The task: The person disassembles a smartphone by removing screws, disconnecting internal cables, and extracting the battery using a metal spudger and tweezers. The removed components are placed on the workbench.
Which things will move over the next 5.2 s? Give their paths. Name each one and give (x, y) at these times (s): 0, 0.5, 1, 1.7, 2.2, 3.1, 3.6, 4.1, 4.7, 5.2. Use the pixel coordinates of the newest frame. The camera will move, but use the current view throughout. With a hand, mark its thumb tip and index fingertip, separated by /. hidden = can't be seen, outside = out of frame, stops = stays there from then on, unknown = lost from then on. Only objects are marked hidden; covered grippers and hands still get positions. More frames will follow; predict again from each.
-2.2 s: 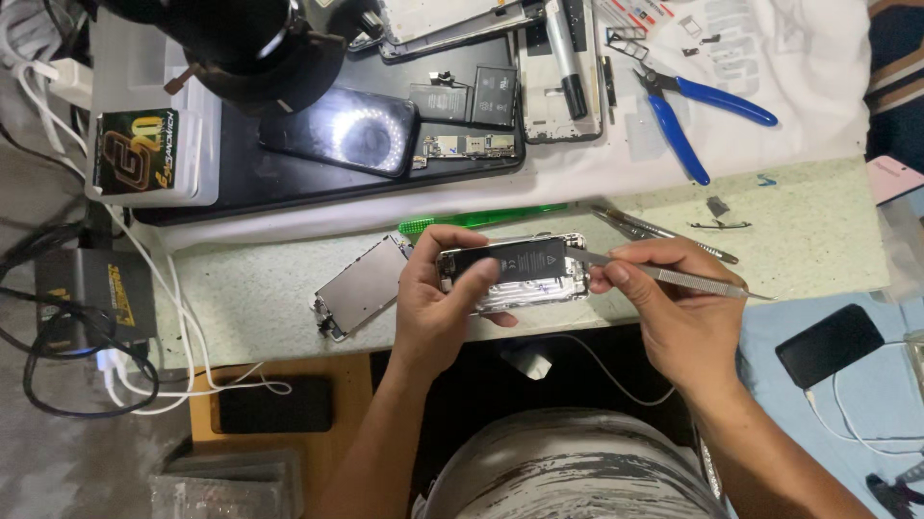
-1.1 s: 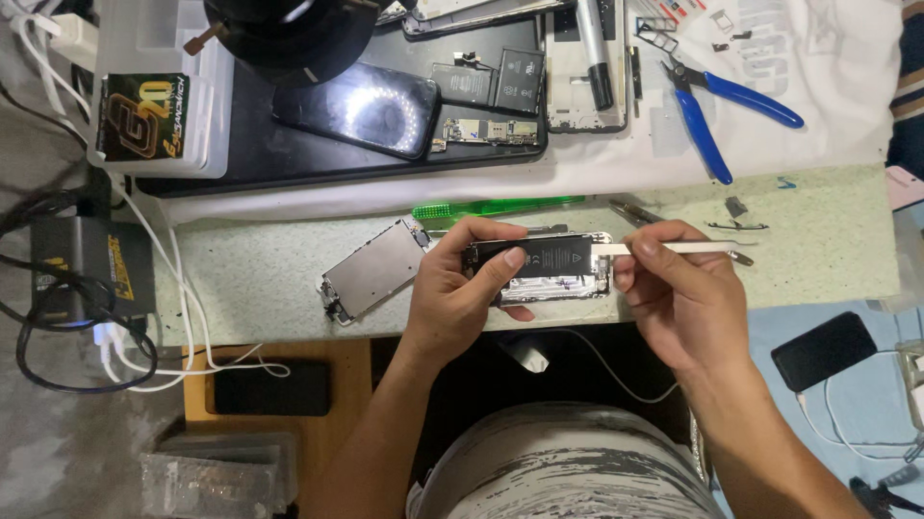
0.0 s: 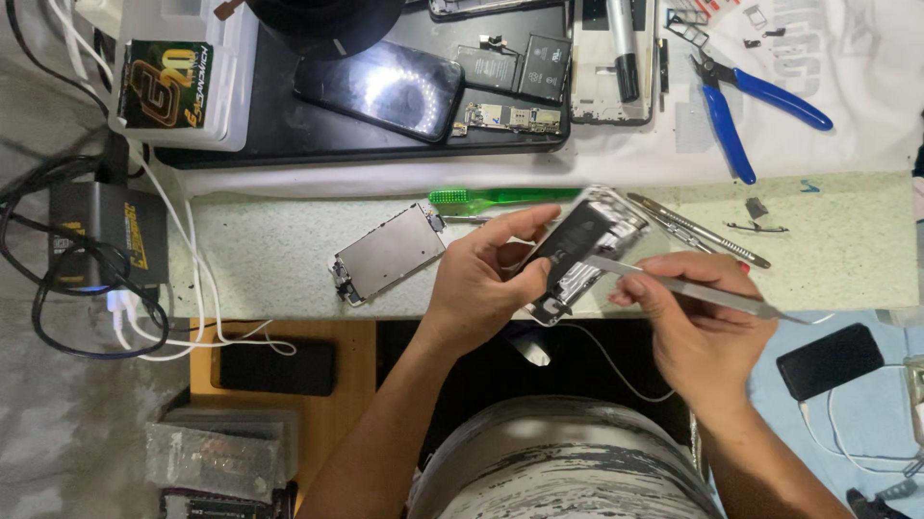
open silver phone housing: (582, 254) (552, 263) (549, 260) (546, 261) (551, 254) stops
black phone battery: (567, 248) (535, 260) (532, 259) (529, 259) (535, 256) stops
flat metal spudger: (690, 290) (644, 284) (640, 264) (638, 261) (653, 275) (645, 329) (657, 288) (654, 272) (652, 296) (657, 285)
left hand: (548, 266)/(555, 212) (536, 237)/(543, 234) (536, 240)/(532, 243) (532, 240)/(533, 243) (536, 236)/(534, 238) (537, 236)/(521, 176) (537, 238)/(525, 178) stops
right hand: (639, 280)/(658, 264) (625, 279)/(616, 263) (630, 256)/(614, 254) (626, 251)/(609, 249) (634, 270)/(627, 256) (607, 308)/(610, 297) (626, 287)/(619, 276) (624, 273)/(619, 264) (613, 298)/(611, 283) (613, 284)/(616, 268)

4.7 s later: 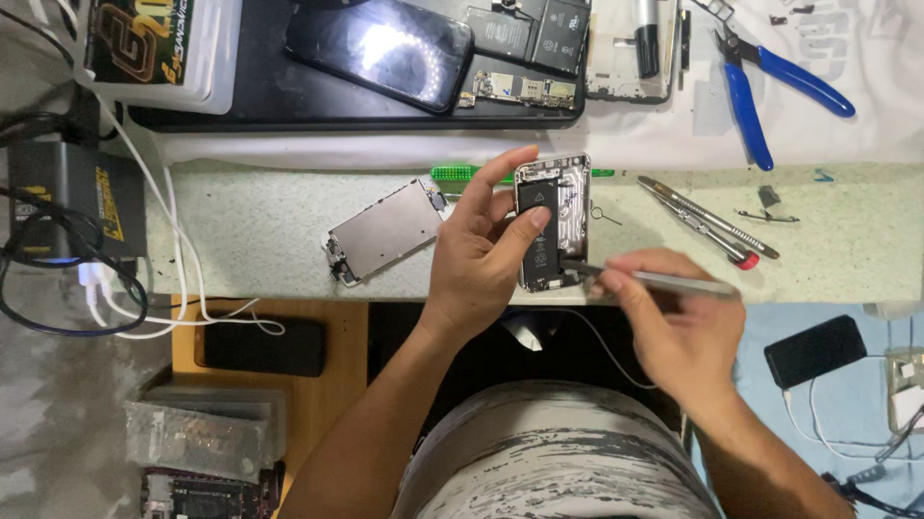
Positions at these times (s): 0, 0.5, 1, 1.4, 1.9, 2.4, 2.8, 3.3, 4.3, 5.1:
flat metal spudger: (657, 280) (665, 268) (660, 257) (663, 255) (664, 254) (662, 239) (659, 241) (660, 238) (650, 279) (620, 323)
left hand: (542, 213)/(532, 150) (548, 218)/(535, 152) (543, 221)/(530, 152) (546, 223)/(534, 154) (547, 225)/(538, 156) (546, 228)/(535, 157) (545, 229)/(536, 157) (545, 231)/(533, 154) (569, 233)/(540, 151) (560, 226)/(534, 150)
right hand: (616, 281)/(614, 265) (619, 266)/(623, 249) (620, 252)/(621, 241) (623, 253)/(625, 242) (619, 256)/(621, 242) (631, 242)/(625, 233) (625, 243)/(622, 234) (629, 242)/(626, 232) (629, 273)/(612, 261) (578, 294)/(582, 278)

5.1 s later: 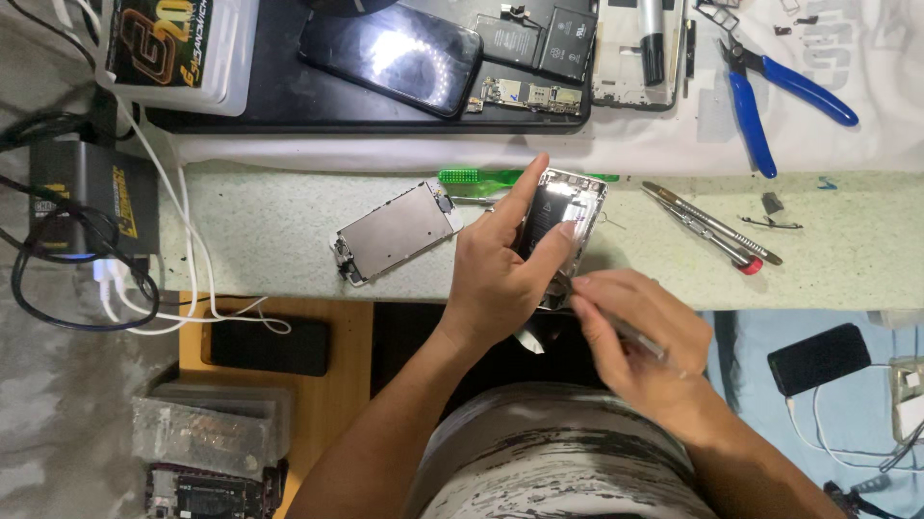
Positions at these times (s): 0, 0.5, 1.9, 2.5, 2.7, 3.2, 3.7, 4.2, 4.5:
black phone battery: (543, 226) (531, 227) (500, 217) (559, 225) (575, 224) (596, 236) (520, 202) (280, 197) (294, 186)
flat metal spudger: (624, 327) (680, 272) (619, 236) hidden hidden hidden hidden (616, 238) (616, 238)
left hand: (565, 232)/(541, 158) (528, 205)/(543, 175) (493, 196)/(524, 183) (550, 214)/(564, 198) (553, 229)/(566, 208) (590, 276)/(594, 255) (496, 237)/(496, 221) (266, 212)/(259, 198) (366, 245)/(332, 199)
right hand: (583, 299)/(587, 283) (652, 265)/(638, 254) (645, 271)/(636, 231) (591, 277)/(591, 233) (601, 266)/(595, 245) (603, 260)/(599, 253) (628, 270)/(626, 238) stops

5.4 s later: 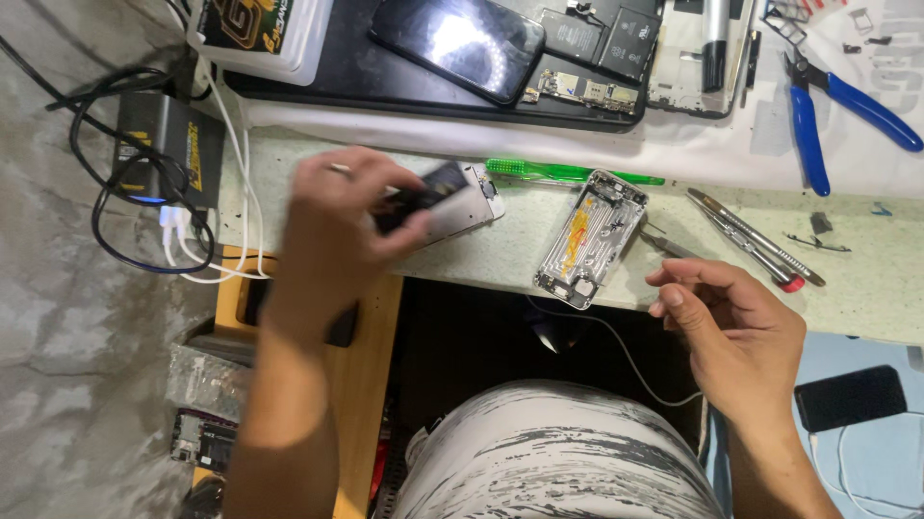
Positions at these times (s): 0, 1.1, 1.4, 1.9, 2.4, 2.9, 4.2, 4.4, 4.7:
open silver phone housing: (591, 239) (591, 239) (596, 247) (584, 257) (626, 268) (605, 274) (610, 265) stops
black phone battery: (420, 198) (347, 187) stops
red-capped precision screwdriver: (752, 247) (752, 247) (752, 247) (752, 247) (752, 247) (752, 247) (802, 305) (770, 292) (763, 272)
left hand: (426, 219)/(409, 189) (394, 217)/(371, 191) (538, 314)/(545, 283) (566, 336)/(575, 309) (538, 261)/(542, 243) (611, 313)/(648, 266) (613, 301)/(622, 255) stops
right hand: (669, 290)/(670, 263) (636, 292)/(643, 268) (606, 303)/(609, 274) (631, 285)/(639, 265) (630, 335)/(676, 260) (644, 320)/(684, 261) (793, 309)/(816, 290) (757, 294)/(800, 259) (747, 281)/(807, 222)

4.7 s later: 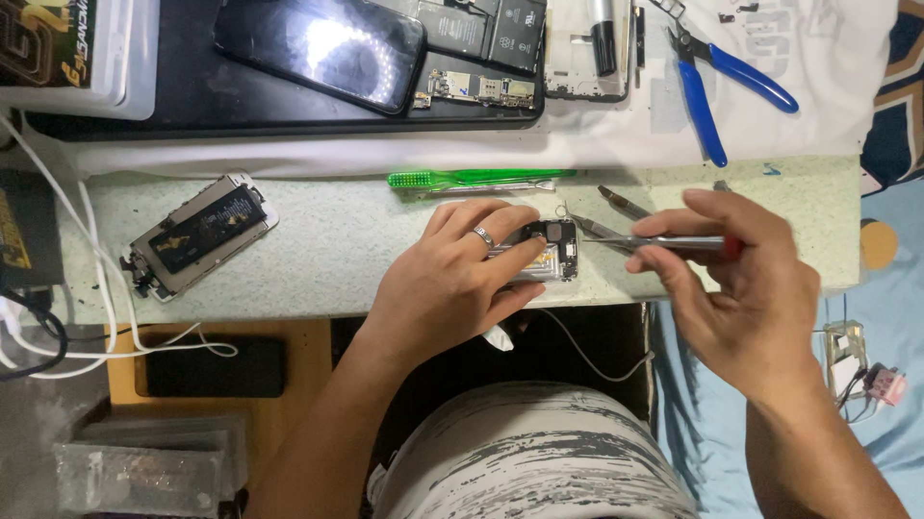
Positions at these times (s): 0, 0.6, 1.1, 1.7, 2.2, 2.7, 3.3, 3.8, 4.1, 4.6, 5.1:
red-capped precision screwdriver: (667, 242) (636, 239) (634, 239) (604, 245) (586, 250) (596, 243) (596, 244) (615, 241) (620, 243) (668, 249) (667, 250)
left hand: (537, 293)/(538, 248) (536, 295)/(537, 250) (536, 296)/(540, 253) (535, 296)/(537, 254) (533, 296)/(537, 253) (534, 295)/(538, 241) (534, 294)/(535, 224) (533, 295)/(535, 225) (534, 294)/(537, 224) (547, 291)/(546, 243) (548, 261)/(545, 253)
right hand: (654, 251)/(697, 189) (613, 249)/(646, 187) (616, 251)/(641, 188) (592, 257)/(603, 233) (604, 266)/(601, 241) (601, 256)/(616, 240) (605, 258)/(608, 238) (599, 260)/(606, 226) (608, 260)/(612, 224) (648, 253)/(692, 220) (646, 254)/(691, 224)

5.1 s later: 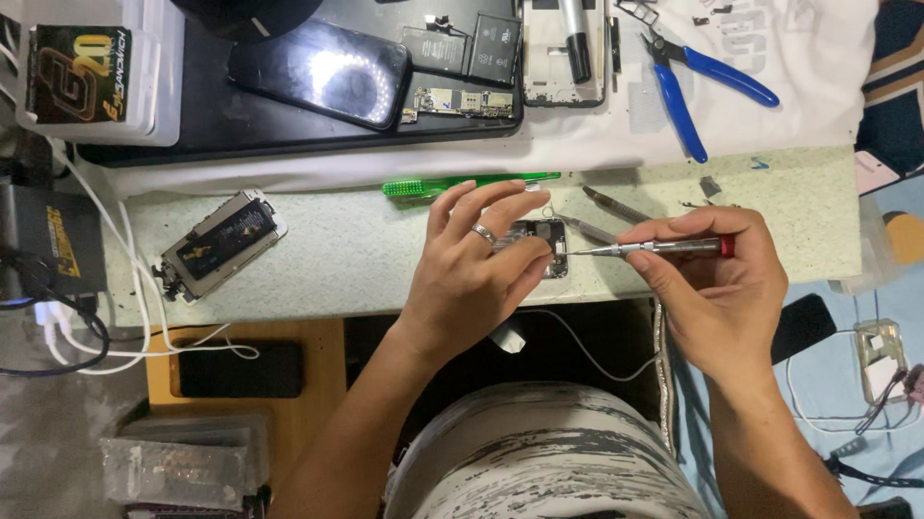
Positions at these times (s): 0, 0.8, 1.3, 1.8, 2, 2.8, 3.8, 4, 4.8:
red-capped precision screwdriver: (658, 248) (693, 281) (709, 284) (702, 286) (700, 279) (652, 254) (633, 253) (624, 255) (594, 242)
left hand: (543, 263)/(537, 255) (707, 42)/(708, 39) (791, 127)/(777, 140) (669, 474)/(687, 484) (600, 512)/outside (472, 450)/(480, 388) (533, 287)/(515, 259) (533, 288)/(515, 257) (531, 289)/(508, 260)
right hand: (639, 253)/(681, 222) (667, 283)/(716, 251) (685, 286)/(733, 257) (688, 287)/(737, 255) (685, 279)/(736, 245) (638, 261)/(677, 225) (615, 260)/(651, 223) (607, 262)/(628, 228) (583, 255)/(599, 225)

